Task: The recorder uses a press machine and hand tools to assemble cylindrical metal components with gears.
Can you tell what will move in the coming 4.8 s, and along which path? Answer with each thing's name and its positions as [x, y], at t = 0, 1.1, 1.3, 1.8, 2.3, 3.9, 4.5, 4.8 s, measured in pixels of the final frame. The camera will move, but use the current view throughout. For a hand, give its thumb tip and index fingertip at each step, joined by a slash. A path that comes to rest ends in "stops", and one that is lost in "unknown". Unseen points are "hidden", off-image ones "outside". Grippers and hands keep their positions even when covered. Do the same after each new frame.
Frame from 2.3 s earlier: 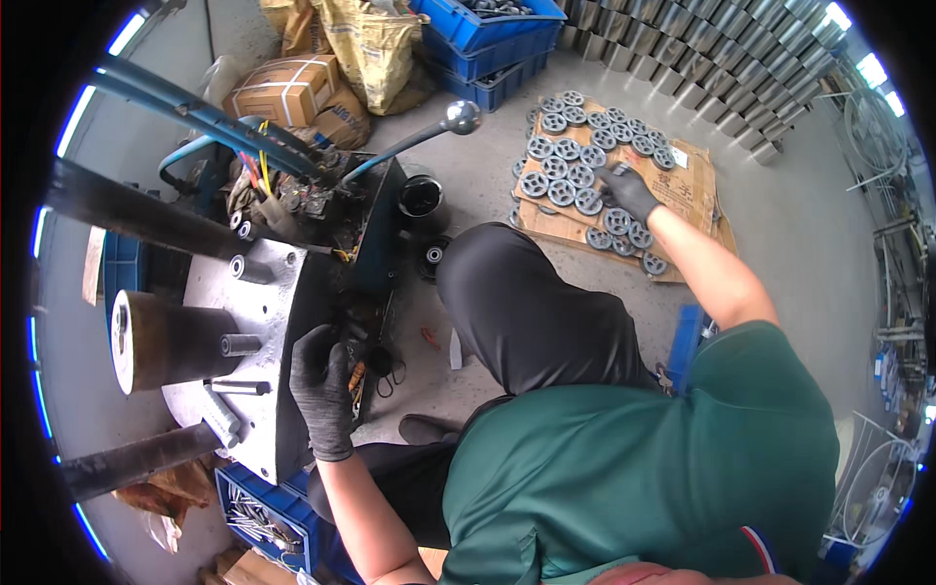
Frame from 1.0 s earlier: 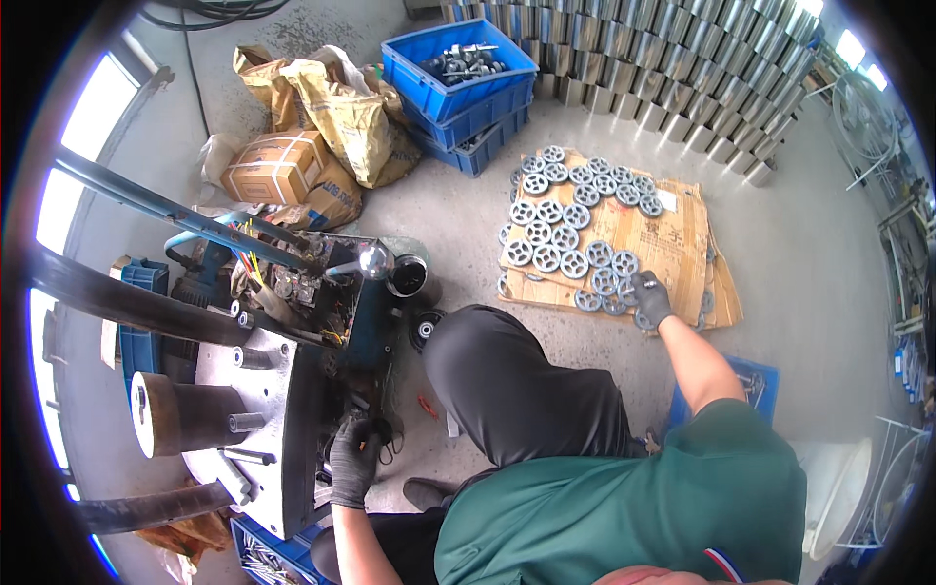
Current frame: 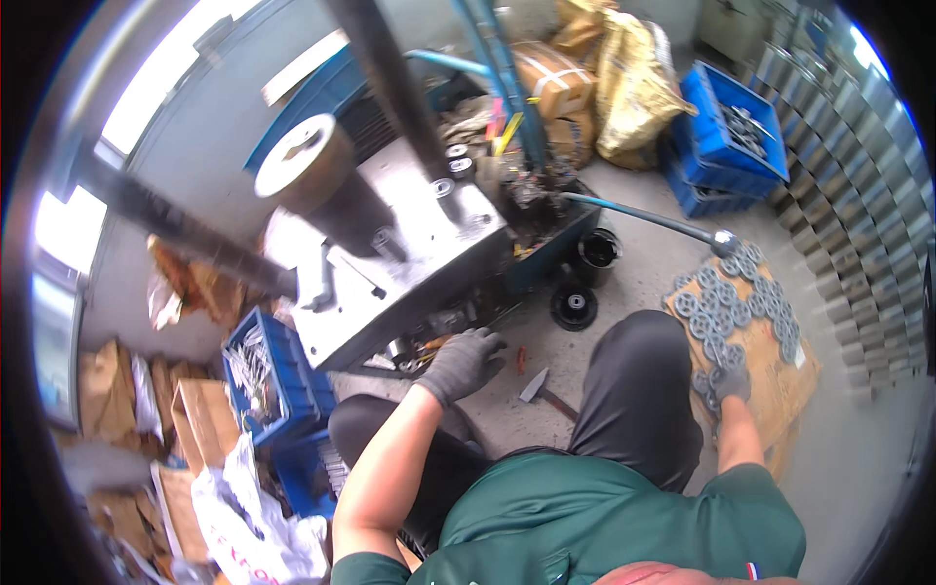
steel shaft with small pinion: [730, 366] hidden hidden [639, 236] [450, 311] [332, 253] [258, 216] [275, 131]
metal gear wheel with holes: hidden hidden hidden [643, 280] [486, 366] [358, 293] [279, 229] [289, 154]
long steel sleeve tube: [360, 275] [360, 275] [360, 275] [360, 275] [360, 275] [250, 184] [185, 193] [258, 54]
blue press lever with ball knob: [655, 221] [655, 221] [655, 221] [655, 221] [655, 221] [619, 208] stops
left hand: [502, 359]/[502, 343] [510, 369]/[512, 350] [509, 369]/[511, 350] [531, 328]/[525, 297] [482, 320]/[494, 320] [368, 259]/[363, 259] [273, 208]/[270, 202] [291, 123]/[288, 126]
right hand: [721, 367]/[732, 357] [717, 383]/[725, 370] [715, 385]/[718, 374] [632, 272]/[631, 259] [588, 274]/[569, 252] [669, 249]/[654, 221] stops

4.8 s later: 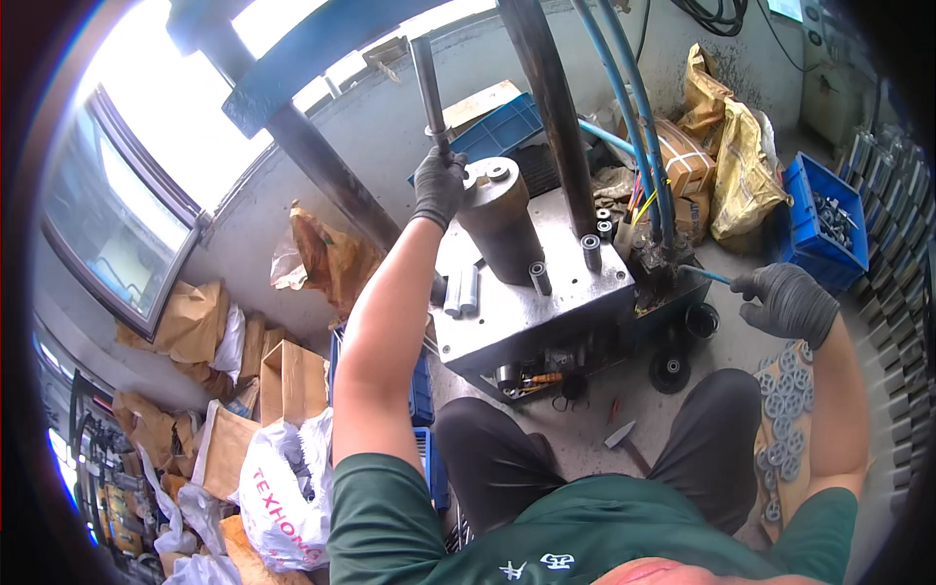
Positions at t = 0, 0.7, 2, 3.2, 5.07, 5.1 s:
metal gear wheel with holes: [462, 181] [473, 168] stops
long steel sleeve tube: [429, 85] [416, 91] [427, 90] [431, 94] [446, 121] [446, 121]
blue press lever with ball knob: [717, 278] [717, 288] [721, 306] [722, 256] [721, 303] [721, 303]
left hand: [461, 156]/[456, 157] [481, 150]/[470, 152] [456, 124]/[458, 133] [476, 135]/[457, 135] [456, 145]/[459, 132] [456, 145]/[460, 133]
right hand: [750, 312]/[741, 287] [756, 342]/[747, 327] [749, 362]/[753, 357] [756, 213]/[754, 205] [758, 364]/[754, 357] [758, 364]/[754, 356]

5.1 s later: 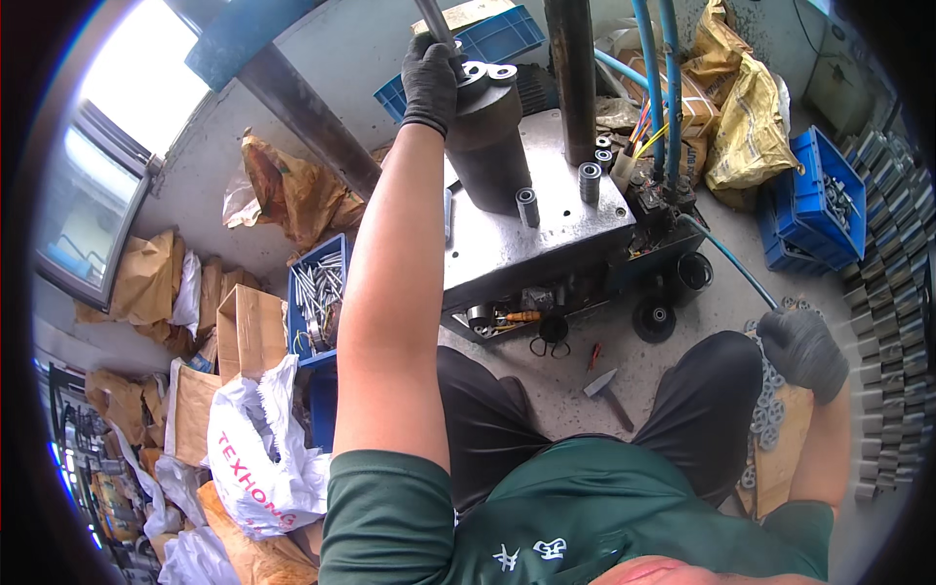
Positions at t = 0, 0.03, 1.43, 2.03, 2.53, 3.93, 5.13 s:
blue press lever with ball knob: [736, 263] [736, 263] [741, 246] [741, 169] [734, 167] [768, 250] [768, 250]
left hand: [442, 49]/[448, 36] [442, 49]/[449, 37] [441, 53]/[453, 43] [425, 44]/[436, 42] [415, 61]/[425, 64] [560, 236]/[554, 221] [474, 56]/[453, 55]
right hand: [770, 338]/[767, 330] [771, 338]/[766, 329] [794, 273]/[787, 252] [765, 71]/[764, 59] [768, 78]/[765, 65] [592, 278]/[587, 246] [608, 236]/[613, 224]

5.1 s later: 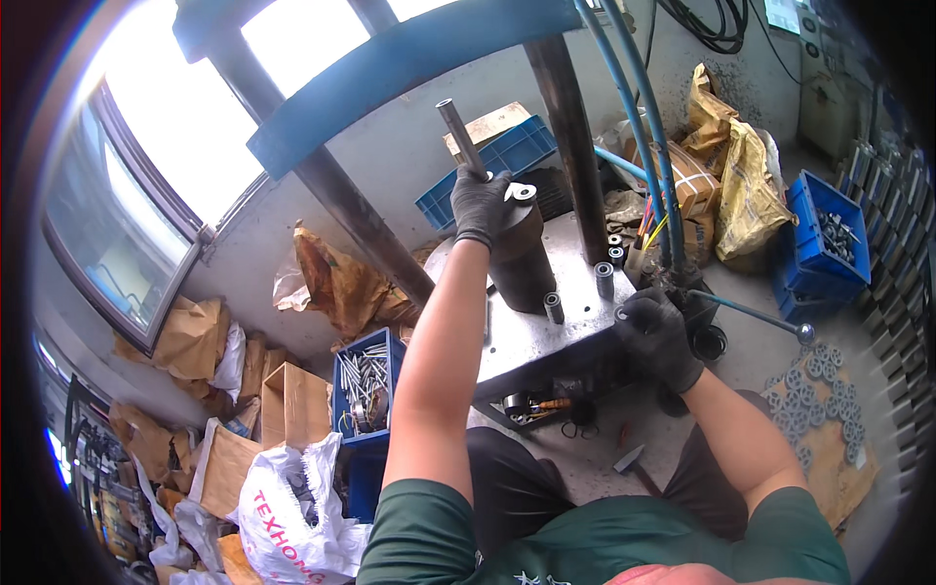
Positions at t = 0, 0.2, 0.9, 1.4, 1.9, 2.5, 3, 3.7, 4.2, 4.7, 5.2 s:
steel shaft with small pinion: hidden hidden [496, 175] [465, 187] [472, 179] [483, 178] [480, 176] [497, 166] [491, 165] [507, 163] [502, 167]
metal gear wheel with holes: [497, 193] [498, 195] [508, 192] [465, 187] [470, 176] [481, 173] [478, 171] [499, 151] [493, 149] [510, 143] [502, 147]
long steel sleeve tube: [462, 140] [461, 138] [471, 134] [381, 211] [388, 162] [401, 150] [403, 138] [454, 91] [453, 92] [484, 92] [465, 96]
blue press lever with ball knob: [749, 312] [749, 312] [749, 312] [749, 312] [749, 312] [740, 298] [730, 231] [728, 242] [729, 292] [730, 302] [730, 301]
small metal bushing: [622, 314] [627, 296] [555, 227] [511, 189] [506, 196] [516, 194] [511, 195] [515, 195] [505, 195] [517, 191] [515, 194]
left hand: [503, 173]/[485, 173] [498, 179]/[487, 172] [505, 178]/[489, 175] [444, 175]/[428, 180] [467, 163]/[451, 165] [474, 158]/[466, 166] [467, 155]/[461, 159] [507, 135]/[490, 138] [500, 134]/[482, 137] [508, 121]/[493, 124] [495, 129]/[480, 131]
right hand: [621, 325]/[624, 315] [603, 286]/[605, 278] [525, 194]/[522, 181] [509, 200]/[512, 175] [531, 214]/[530, 201] [774, 290]/[774, 280] [719, 139]/[719, 130] [712, 150]/[723, 131] [778, 262]/[776, 254] [779, 311]/[769, 297] [776, 315]/[769, 304]

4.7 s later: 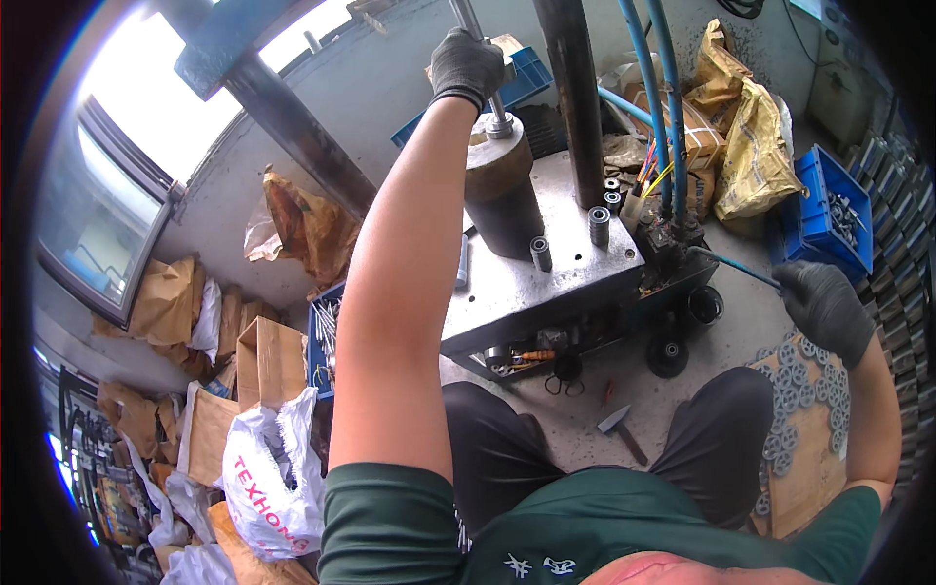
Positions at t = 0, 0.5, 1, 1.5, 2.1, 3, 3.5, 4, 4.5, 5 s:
long steel sleeve tube: [465, 15] [441, 19] [449, 18] [444, 14] [442, 10] [450, 27] [457, 41] [454, 37] [444, 13] [438, 12]
blue press lever with ball knob: [741, 268] [741, 267] [741, 268] [736, 269] [740, 298] [739, 287] [739, 230] [745, 266] [736, 272] [736, 287]
left hand: [493, 47]/[475, 51] [477, 56]/[459, 59] [490, 58]/[472, 57] [476, 56]/[465, 56] [480, 55]/[465, 54] [488, 59]/[463, 56] [470, 54]/[469, 52] [468, 51]/[465, 48] [477, 58]/[464, 56] [480, 59]/[462, 58]
right hand: [792, 286]/[782, 268] [789, 290]/[781, 276] [790, 290]/[782, 276] [788, 299]/[774, 287] [776, 372]/[772, 368] [779, 354]/[770, 336] [789, 160]/[783, 142] [800, 270]/[788, 245] [782, 312]/[769, 289] [776, 352]/[768, 338]

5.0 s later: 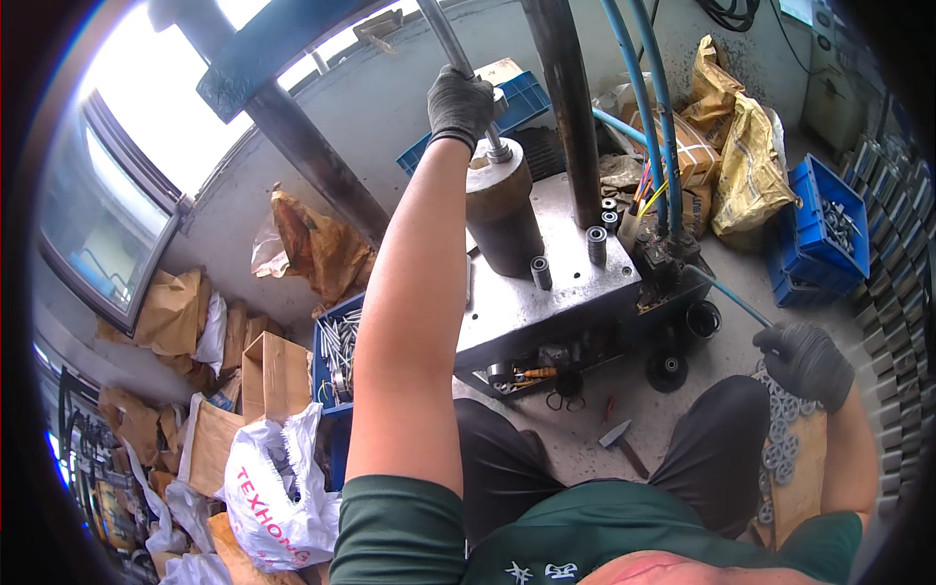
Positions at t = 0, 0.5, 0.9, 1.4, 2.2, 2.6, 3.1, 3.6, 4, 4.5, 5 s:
steel shaft with small pinion: [488, 126] [491, 123] [490, 125] [492, 125] [481, 154] [556, 336] [532, 323] [593, 368] [789, 379] [776, 582] outside
metal gear wheel with holes: [493, 102] [496, 99] [495, 100] [495, 101] [490, 150] [551, 328] [524, 317] [598, 382] [780, 416] outside outside
long steel sleeve tube: [446, 37] [448, 35] [449, 39] [450, 42] [430, 163] [484, 284] [489, 276] [515, 288] stops
blue press lever with ball knob: [734, 300] [739, 305] [738, 300] [738, 284] [745, 235] [760, 286] stops
small metal bushing: [499, 152] [501, 151] [501, 151] [502, 150] [560, 290] [586, 365] [554, 349] hidden hidden hidden hidden
left hand: [486, 83]/[469, 82] [483, 80]/[471, 81] [481, 80]/[471, 80] [482, 81]/[472, 82] [516, 152]/[492, 136] [532, 296]/[544, 294] [509, 294]/[538, 302] [593, 341]/[605, 334] [611, 359]/[615, 333] [612, 424]/[630, 412] [594, 419]/[612, 409]
right hand: [773, 360]/[765, 347] [775, 372]/[766, 359] [773, 364]/[766, 351] [783, 295]/[780, 274] [772, 156]/[773, 149] [715, 345]/[706, 333] [628, 379]/[626, 366] [615, 347]/[589, 361] [809, 407]/[788, 389] [776, 584]/outside outside

